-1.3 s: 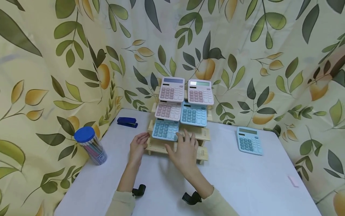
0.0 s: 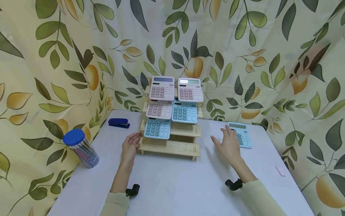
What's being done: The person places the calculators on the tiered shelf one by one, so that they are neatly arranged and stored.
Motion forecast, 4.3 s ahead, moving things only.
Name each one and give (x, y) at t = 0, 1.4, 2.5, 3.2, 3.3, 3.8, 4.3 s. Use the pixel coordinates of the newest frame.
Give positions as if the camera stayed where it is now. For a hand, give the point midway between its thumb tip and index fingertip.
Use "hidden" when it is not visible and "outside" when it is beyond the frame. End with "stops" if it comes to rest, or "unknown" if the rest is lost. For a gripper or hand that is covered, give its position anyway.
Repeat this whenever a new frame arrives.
light blue calculator: (240, 136) (239, 133) (239, 131) (229, 129) (229, 130) (226, 131) (222, 132)
right hand: (223, 133) (235, 131) (235, 131) (226, 130) (226, 131) (224, 132) (220, 134)

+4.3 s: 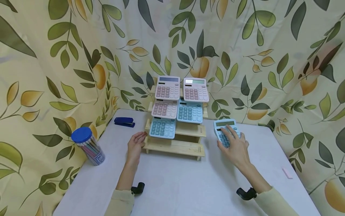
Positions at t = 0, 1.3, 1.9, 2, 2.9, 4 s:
light blue calculator: (227, 133) (212, 136) (205, 136) (204, 136) (193, 136) (190, 132)
right hand: (226, 135) (212, 139) (205, 139) (203, 139) (194, 139) (189, 131)

